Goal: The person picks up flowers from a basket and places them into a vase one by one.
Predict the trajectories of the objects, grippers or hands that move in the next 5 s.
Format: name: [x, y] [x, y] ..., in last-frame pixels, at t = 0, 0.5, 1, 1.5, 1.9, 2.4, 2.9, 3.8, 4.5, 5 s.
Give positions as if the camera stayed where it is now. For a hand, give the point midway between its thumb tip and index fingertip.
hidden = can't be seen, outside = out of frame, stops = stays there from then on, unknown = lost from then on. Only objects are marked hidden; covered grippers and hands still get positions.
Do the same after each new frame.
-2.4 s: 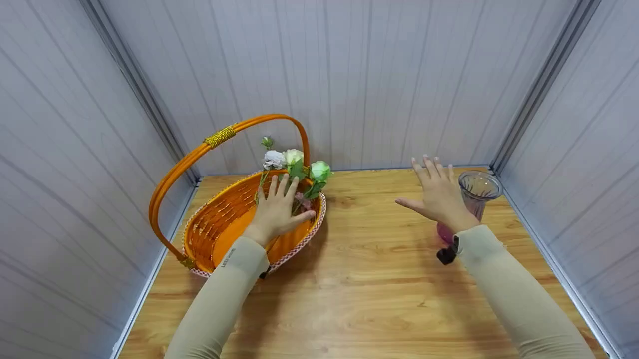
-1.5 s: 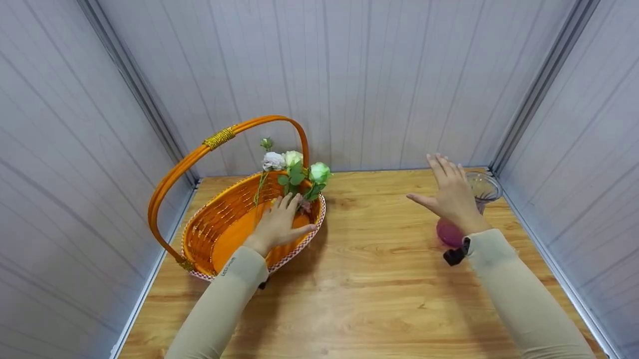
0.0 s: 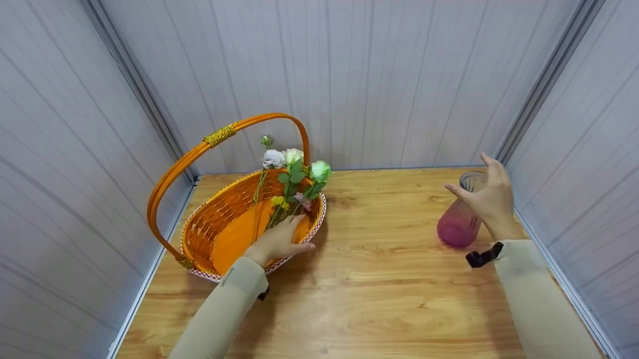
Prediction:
pink glass vase: [463, 214] [463, 214] [463, 214] [463, 214] [463, 214] [463, 214] [463, 214] [464, 210] [441, 210] [417, 212]
left hand: [307, 228] [304, 232] [304, 236] stops
right hand: [461, 169] [474, 171] [484, 175] [487, 186] [482, 194] [477, 204] [470, 210] [464, 211] [441, 210] [418, 212]

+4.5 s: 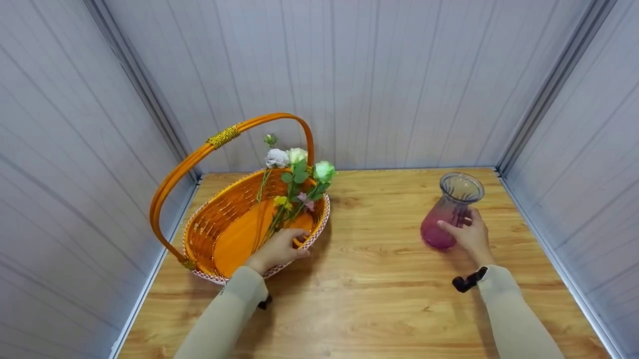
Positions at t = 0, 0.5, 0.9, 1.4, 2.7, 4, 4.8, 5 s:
pink glass vase: [448, 214] [423, 215] [411, 218] [395, 225] [362, 242] [358, 246] stops
left hand: [309, 242] [309, 241] [308, 242] [309, 242] [309, 242] [303, 227] [285, 200] [280, 195]
right hand: [446, 212] [423, 214] [410, 217] [394, 220] [359, 239] [355, 241] stops

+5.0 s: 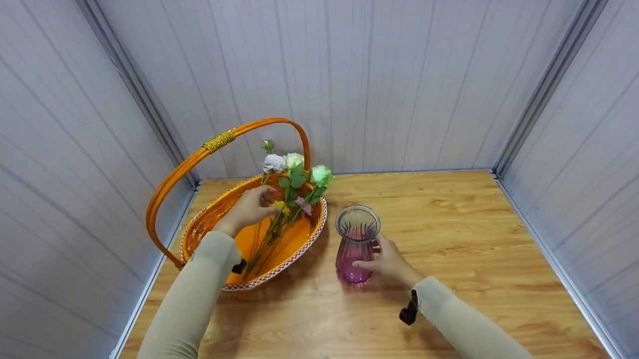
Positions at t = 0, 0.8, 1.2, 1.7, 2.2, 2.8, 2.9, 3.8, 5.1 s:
white flower with bud: [263, 183] [263, 183] [263, 183] [263, 183] [261, 183] [248, 184] [248, 185] [256, 187] [285, 195]
left hand: [277, 199] [255, 202] [253, 207] [253, 215] [255, 216] [254, 201] [255, 201] [265, 205] [294, 222]

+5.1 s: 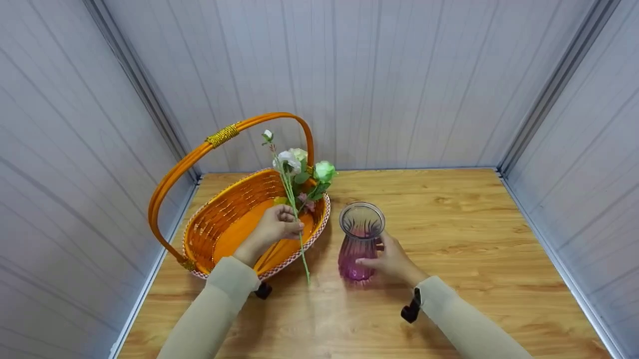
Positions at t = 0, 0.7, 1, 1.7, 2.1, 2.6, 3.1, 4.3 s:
white flower with bud: [290, 191] [300, 194] [311, 204] [321, 191] [324, 173] [324, 156] [323, 148] [322, 149]
left hand: [297, 218] [304, 229] [309, 238] [319, 217] [327, 198] [332, 174] [336, 170] [338, 176]

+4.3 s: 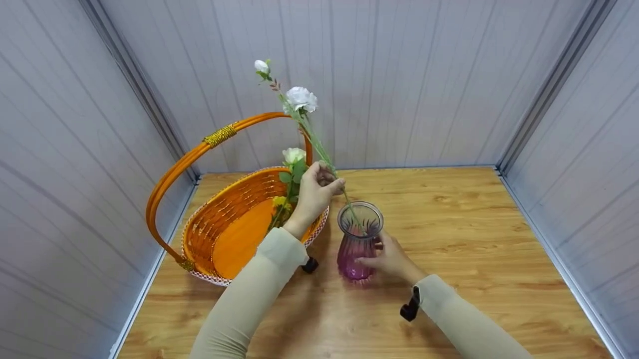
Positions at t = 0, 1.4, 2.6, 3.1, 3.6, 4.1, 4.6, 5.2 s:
white flower with bud: [319, 149] [354, 166] [365, 176] [364, 190] stops
left hand: [336, 175] [355, 196] [361, 203] [358, 200] [346, 198] [324, 197] [307, 202] [298, 209]

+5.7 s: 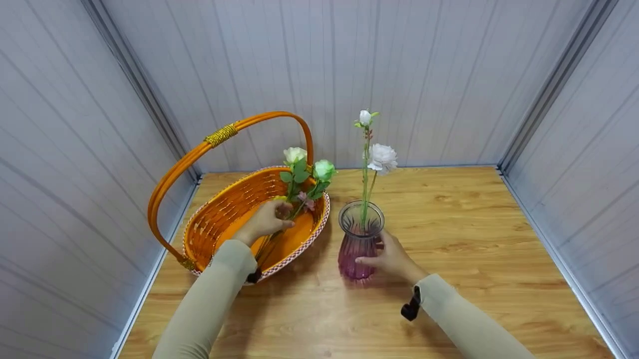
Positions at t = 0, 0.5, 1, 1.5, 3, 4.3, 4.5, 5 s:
light green rose: [313, 189] [313, 189] [313, 189] [313, 189] [307, 187] [308, 179] stops
left hand: [291, 213] [288, 211] [288, 216] [288, 217] [291, 209] [307, 200] [309, 200] [315, 195]

